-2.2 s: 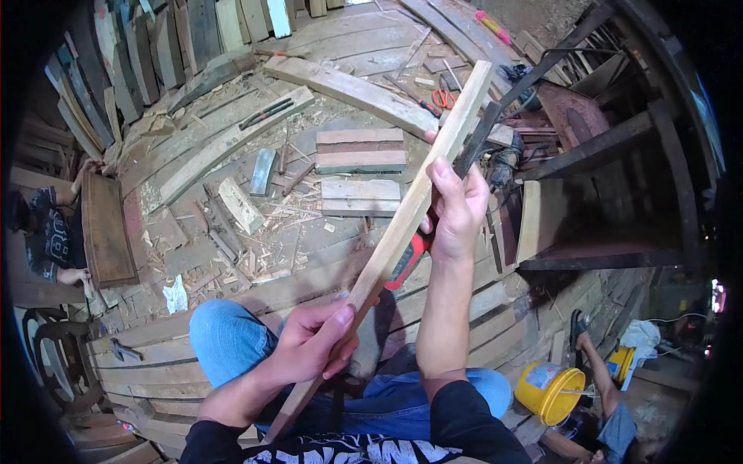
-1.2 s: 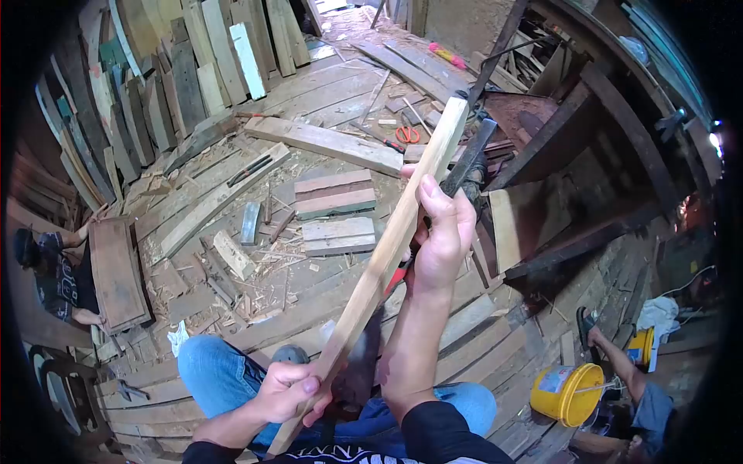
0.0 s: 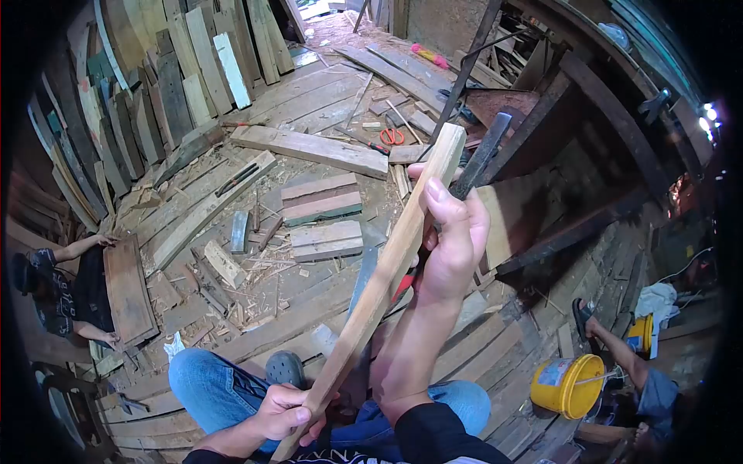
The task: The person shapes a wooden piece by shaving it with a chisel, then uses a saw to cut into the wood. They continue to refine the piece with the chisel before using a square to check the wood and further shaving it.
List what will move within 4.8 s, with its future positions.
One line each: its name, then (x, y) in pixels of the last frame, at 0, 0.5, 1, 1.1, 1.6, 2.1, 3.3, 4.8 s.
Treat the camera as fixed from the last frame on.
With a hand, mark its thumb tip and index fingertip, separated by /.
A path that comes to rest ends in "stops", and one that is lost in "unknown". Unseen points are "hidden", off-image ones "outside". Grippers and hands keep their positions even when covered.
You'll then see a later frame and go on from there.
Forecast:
long thin wooden strip: (376, 292) (362, 293) (352, 295) (350, 297) (344, 297) (342, 295) (340, 290) (319, 306)
chisel with red and black handle: (447, 204) (427, 203) (414, 205) (411, 205) (405, 207) (401, 206) (397, 205) (342, 318)
left hand: (305, 410)/(336, 396) (305, 407)/(328, 387) (302, 403)/(324, 383) (301, 403)/(323, 383) (300, 399)/(321, 380) (299, 396)/(319, 375) (299, 387)/(320, 370) (309, 275)/(324, 284)
right hand: (431, 182)/(423, 169) (418, 175)/(400, 165) (405, 174)/(389, 166) (403, 174)/(387, 166) (396, 171)/(384, 168) (390, 170)/(379, 167) (382, 173)/(378, 172) (331, 326)/(346, 306)

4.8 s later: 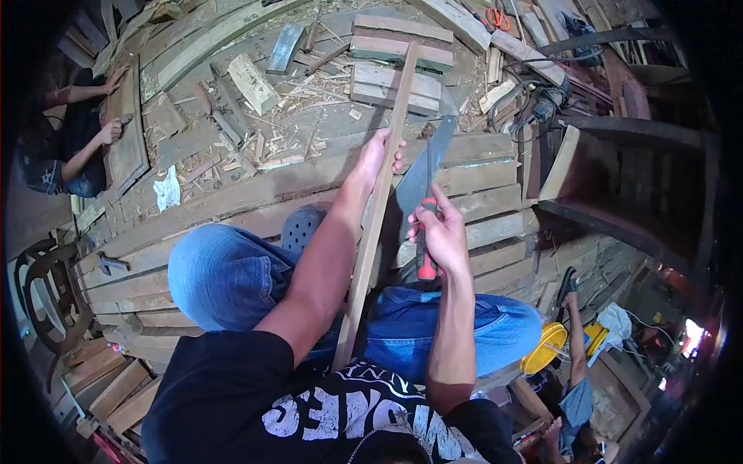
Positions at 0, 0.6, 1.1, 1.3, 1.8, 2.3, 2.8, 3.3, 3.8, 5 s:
long thin wooden strip: (387, 169) (388, 182) (391, 186) (393, 177) (391, 176) (391, 173) (389, 182) (397, 149) (349, 143) (355, 152)
chisel with red and black handle: (428, 202) (397, 238) (395, 239) (395, 240) (383, 239) (386, 239) (385, 245) (388, 235) (381, 233) (405, 252)
left hand: (388, 128)/(403, 145) (388, 143)/(404, 161) (394, 141)/(405, 155) (396, 139)/(406, 158) (402, 137)/(404, 160) (404, 138)/(405, 161) (401, 136)/(404, 161) (408, 125)/(410, 155) (329, 104)/(356, 121) (337, 119)/(364, 125)
right hand: (417, 210)/(433, 186) (391, 256)/(403, 233) (388, 265)/(409, 230) (380, 265)/(405, 238) (366, 247)/(392, 226) (370, 247)/(397, 225) (365, 249)/(393, 231) (367, 240)/(380, 222) (371, 227)/(389, 199) (394, 242)/(406, 228)

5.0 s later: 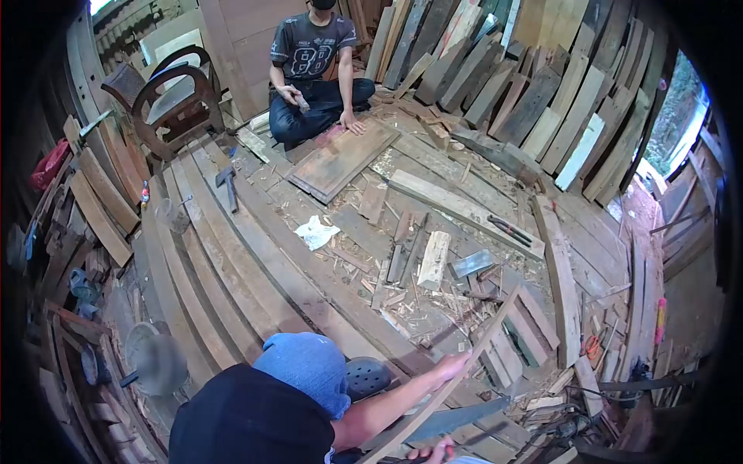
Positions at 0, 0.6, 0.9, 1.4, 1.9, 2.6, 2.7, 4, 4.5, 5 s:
long thin wooden strip: (457, 374) (461, 362) (470, 373) (474, 377) (472, 386) (471, 392) (467, 397) (447, 418) (442, 413) (447, 425)
chisel with red and black handle: (447, 447) (420, 438) (435, 440) (420, 444) (423, 444) (422, 445) (424, 444) (437, 449) stops
left hand: (473, 349)/(476, 364) (473, 325)/(487, 343) (492, 335)/(490, 359) (497, 341)/(499, 366) (501, 348)/(502, 373) (498, 360)/(497, 383) (496, 366)/(495, 387) (484, 389)/(478, 406) (482, 382)/(481, 396) (488, 390)/(484, 399)
right hand: (451, 437)/(458, 436) (413, 433)/(412, 436) (429, 433)/(427, 433) (408, 429)/(413, 439) (414, 432)/(415, 435) (406, 433)/(416, 433) (409, 431)/(416, 433) (426, 431)/(425, 436) (422, 429)/(423, 430) (430, 441)/(427, 440)

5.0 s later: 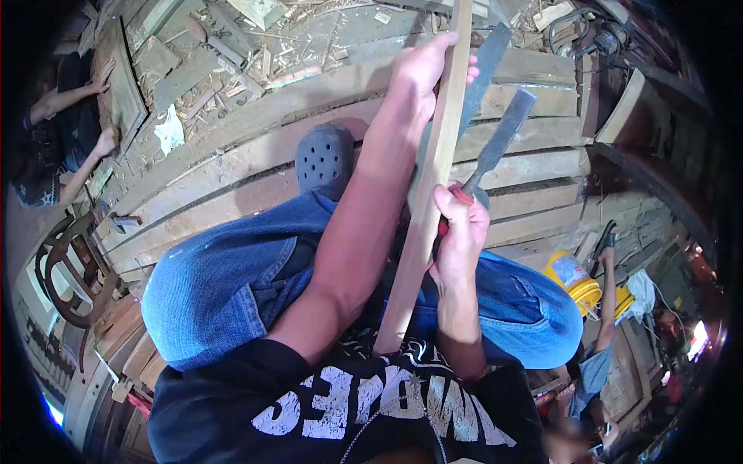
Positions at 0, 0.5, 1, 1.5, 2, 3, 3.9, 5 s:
long thin wooden strip: (445, 133) (461, 140) (480, 135) (473, 147) (470, 147) (465, 129) (473, 131) (462, 130)
chisel with red and black handle: (463, 195) (464, 204) (467, 208) (456, 207) (457, 205) (467, 194) (492, 213) (464, 286)
left hand: (452, 34)/(464, 50) (478, 54)/(477, 55) (485, 49)/(490, 57) (492, 55)/(487, 62) (489, 62)/(491, 70) (471, 40)/(483, 63) (452, 190)/(473, 196) (441, 183)/(460, 209)
right hand: (439, 189)/(436, 186) (471, 189)/(433, 186) (488, 196)/(452, 185) (493, 204)/(441, 187) (486, 203)/(443, 192) (475, 202)/(433, 196) (461, 209)/(459, 207) (461, 298)/(479, 239)

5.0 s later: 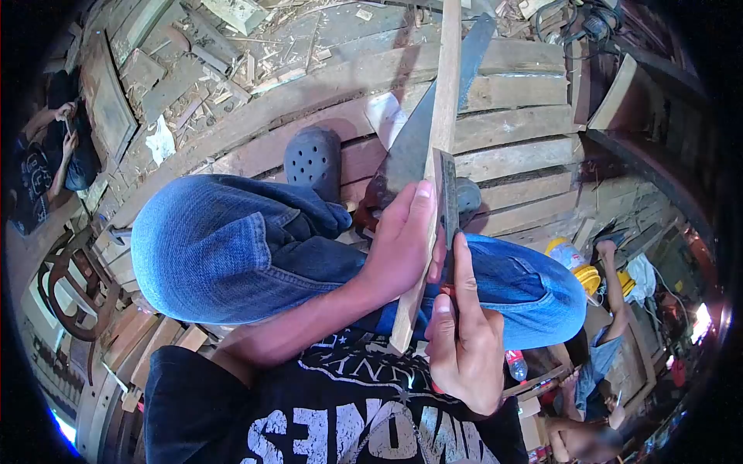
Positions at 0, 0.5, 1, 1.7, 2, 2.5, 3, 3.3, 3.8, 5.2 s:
long thin wooden strip: (442, 130) (440, 133) (437, 125) (436, 128) (432, 121) (434, 124) (429, 123) (428, 128) (428, 126) (440, 126)
chisel with red and black handle: (448, 288) (444, 297) (443, 265) (443, 242) (444, 234) (442, 259) (445, 215) (444, 215) (436, 181) (454, 215)
left hand: (423, 185)/(444, 209) (427, 184)/(449, 213) (420, 182)/(449, 184) (419, 191)/(446, 190) (413, 195)/(448, 194) (414, 188)/(445, 206) (403, 189)/(426, 168) (403, 187)/(436, 180) (399, 209)/(431, 219) (424, 214)/(430, 239)
right hand: (446, 299)/(462, 240) (439, 310)/(453, 248) (439, 279)/(455, 215) (437, 254)/(454, 188) (439, 250)/(453, 185) (438, 276)/(453, 207) (441, 226)/(450, 164) (435, 230)/(447, 167) (430, 196)/(445, 132) (449, 193)/(458, 139)

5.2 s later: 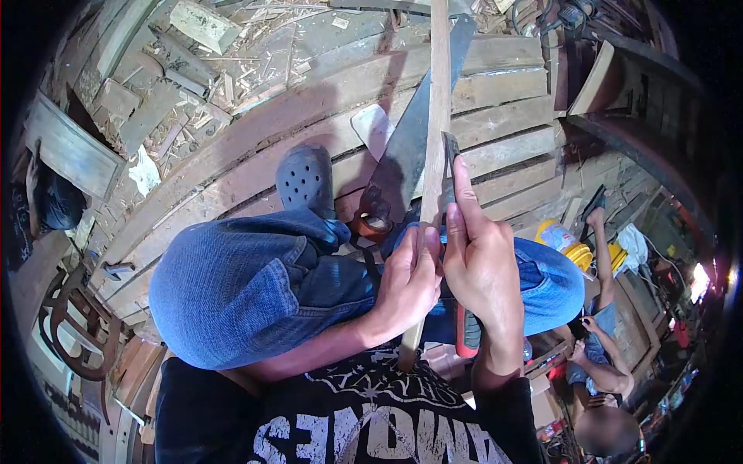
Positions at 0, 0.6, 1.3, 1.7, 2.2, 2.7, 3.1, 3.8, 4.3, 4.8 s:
long thin wooden strip: (437, 144) (437, 144) (431, 143) (428, 142) (428, 141) (428, 141) (424, 131) (425, 127) (420, 132) (420, 136)
chisel with red and black handle: (461, 234) (457, 234) (453, 190) (451, 188) (450, 183) (451, 160) (454, 138) (454, 171) (445, 164) (451, 129)
left hand: (429, 231)/(437, 253) (427, 235)/(439, 237) (421, 242)/(430, 264) (418, 240)/(428, 264) (417, 240)/(426, 267) (419, 245)/(426, 271) (416, 237)/(423, 264) (416, 235)/(424, 262) (408, 234)/(418, 264) (409, 242)/(415, 270)
right hand: (454, 213)/(460, 161) (452, 215)/(453, 165) (443, 159)/(448, 128) (443, 153)/(447, 120) (440, 166)/(456, 115) (446, 137)/(456, 98) (448, 104)/(449, 72) (445, 141)/(444, 105) (436, 133)/(440, 96) (439, 96)/(435, 72)

